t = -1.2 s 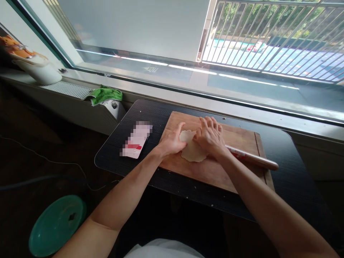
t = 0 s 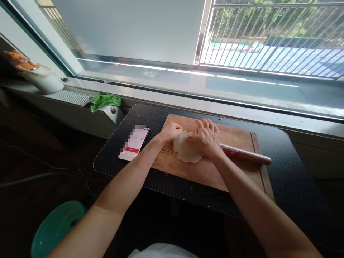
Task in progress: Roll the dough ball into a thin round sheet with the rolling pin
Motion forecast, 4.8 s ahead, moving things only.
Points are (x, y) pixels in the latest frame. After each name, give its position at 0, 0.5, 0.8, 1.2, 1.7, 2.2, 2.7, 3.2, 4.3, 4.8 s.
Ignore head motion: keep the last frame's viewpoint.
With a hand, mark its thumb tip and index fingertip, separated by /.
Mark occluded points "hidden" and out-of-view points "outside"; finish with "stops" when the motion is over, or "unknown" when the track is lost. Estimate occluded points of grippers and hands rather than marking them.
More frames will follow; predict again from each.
wooden rolling pin with red label: (228, 150) (227, 140) (228, 147) (227, 148) (236, 147) (237, 153) (237, 147) (236, 147) (230, 147) (227, 153)
left hand: (183, 131)/(184, 135) (179, 139)/(181, 131) (178, 139)/(179, 126) (180, 138)/(179, 127) (188, 137)/(187, 138) (183, 141)/(183, 142) (183, 142)/(183, 136) (183, 141)/(182, 135) (182, 141)/(181, 131) (182, 140)/(180, 132)
right hand: (197, 125)/(196, 118) (197, 119)/(198, 113) (193, 125)/(192, 119) (193, 123)/(193, 117) (222, 131)/(221, 133) (202, 125)/(203, 121) (199, 123)/(203, 117) (207, 116)/(206, 120) (193, 123)/(195, 117) (194, 125)/(195, 120)

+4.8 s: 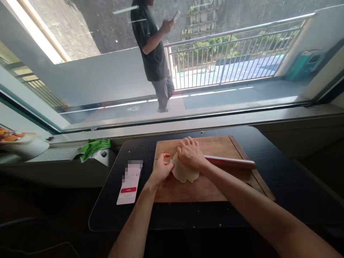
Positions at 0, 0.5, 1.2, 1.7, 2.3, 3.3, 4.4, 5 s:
flattened pale dough: (185, 169) (182, 172) (185, 166) (186, 165) (187, 164) (187, 162) (187, 166) (187, 166)
wooden rolling pin with red label: (216, 161) (215, 162) (212, 152) (231, 155) (215, 158) (218, 152) (216, 162) (215, 156)
left hand: (175, 163)/(170, 155) (173, 163)/(170, 156) (174, 158)/(168, 151) (183, 156)/(180, 156) (175, 158)/(173, 154) (173, 163)/(170, 153) (202, 149)/(195, 138) (200, 142)/(193, 134)
right hand: (180, 145)/(180, 140) (176, 149)/(175, 144) (183, 135)/(184, 135) (214, 142)/(215, 148) (204, 148)/(205, 154) (180, 144)/(182, 140) (217, 145)/(214, 140) (214, 139)/(214, 135)

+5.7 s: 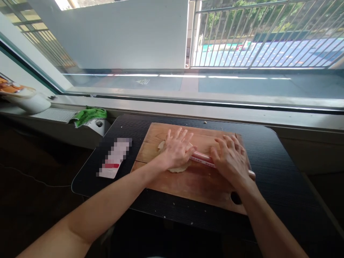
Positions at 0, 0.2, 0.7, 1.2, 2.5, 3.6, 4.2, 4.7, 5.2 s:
flattened pale dough: (175, 156) (175, 156) (175, 156) (175, 156) (175, 156) (175, 156) (175, 154) (181, 160) (177, 160)
wooden rolling pin with red label: (211, 161) (211, 151) (211, 150) (211, 149) (212, 147) (207, 147) (217, 151) (231, 151) (223, 151)
left hand: (196, 142)/(193, 131) (198, 132)/(193, 123) (199, 128)/(192, 119) (198, 127)/(191, 119) (198, 125)/(193, 117) (175, 113)/(178, 115) (173, 142)/(172, 142) (175, 148)/(178, 143) (159, 132)/(162, 129)
right hand: (213, 143)/(214, 136) (216, 135)/(218, 130) (218, 130)/(221, 126) (219, 129)/(221, 128) (221, 128)/(220, 126) (215, 131)/(216, 132) (226, 140)/(225, 146) (242, 141)/(236, 149) unknown

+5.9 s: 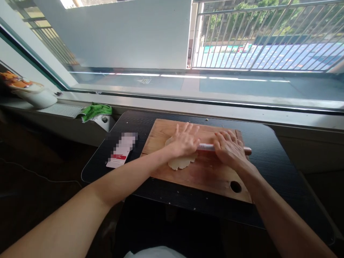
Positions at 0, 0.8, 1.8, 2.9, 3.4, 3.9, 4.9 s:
wooden rolling pin with red label: (213, 148) (213, 143) (214, 144) (216, 144) (225, 137) (237, 147) (218, 153)
left hand: (201, 136)/(199, 126) (201, 130)/(196, 121) (200, 133)/(198, 123) (203, 140)/(203, 128) (174, 130)/(175, 131) (179, 144)/(180, 140) (203, 130)/(199, 120)
right hand: (217, 140)/(215, 134) (217, 130)/(220, 125) (214, 134)/(216, 128) (211, 151)/(211, 138) (223, 125)/(223, 132) (235, 135)/(233, 138) (221, 129)/(220, 125)

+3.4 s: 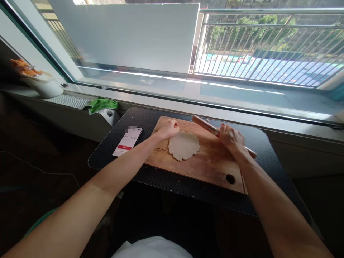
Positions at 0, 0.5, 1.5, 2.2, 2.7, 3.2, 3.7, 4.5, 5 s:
wooden rolling pin with red label: (224, 136) (233, 146) (217, 150) (213, 152) (214, 153) (216, 149) (216, 145) (216, 145) (225, 138)
left hand: (178, 127)/(178, 128) (181, 140)/(183, 136) (204, 129)/(201, 119) (201, 137)/(200, 128) (200, 140)/(201, 130) (200, 134)/(201, 125) (201, 130)/(202, 121) (200, 135)/(201, 126) (179, 127)/(178, 128)
right hand: (222, 125)/(221, 132) (233, 135)/(230, 137) (221, 128)/(220, 125) (215, 148)/(213, 144) (214, 150)/(214, 142) (215, 143)/(215, 137) (215, 138)/(216, 131) (209, 144)/(211, 132) (222, 129)/(223, 132)

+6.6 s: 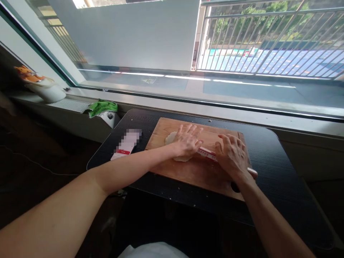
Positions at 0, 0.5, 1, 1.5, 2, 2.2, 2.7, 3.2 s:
wooden rolling pin with red label: (216, 158) (218, 151) (218, 147) (217, 147) (218, 148) (216, 157) (216, 155) (217, 150)
left hand: (204, 139)/(203, 128) (203, 135)/(203, 123) (202, 130)/(203, 121) (202, 128)/(202, 120) (202, 126)/(201, 118) (200, 134)/(201, 126) (200, 137)/(201, 129) (201, 136)/(204, 127)
right hand: (220, 138)/(220, 133) (220, 138)/(218, 131) (225, 135)/(224, 125) (223, 130)/(224, 125) (225, 129)/(225, 121) (220, 139)/(218, 130) (218, 143)/(216, 136) (220, 140)/(217, 136)

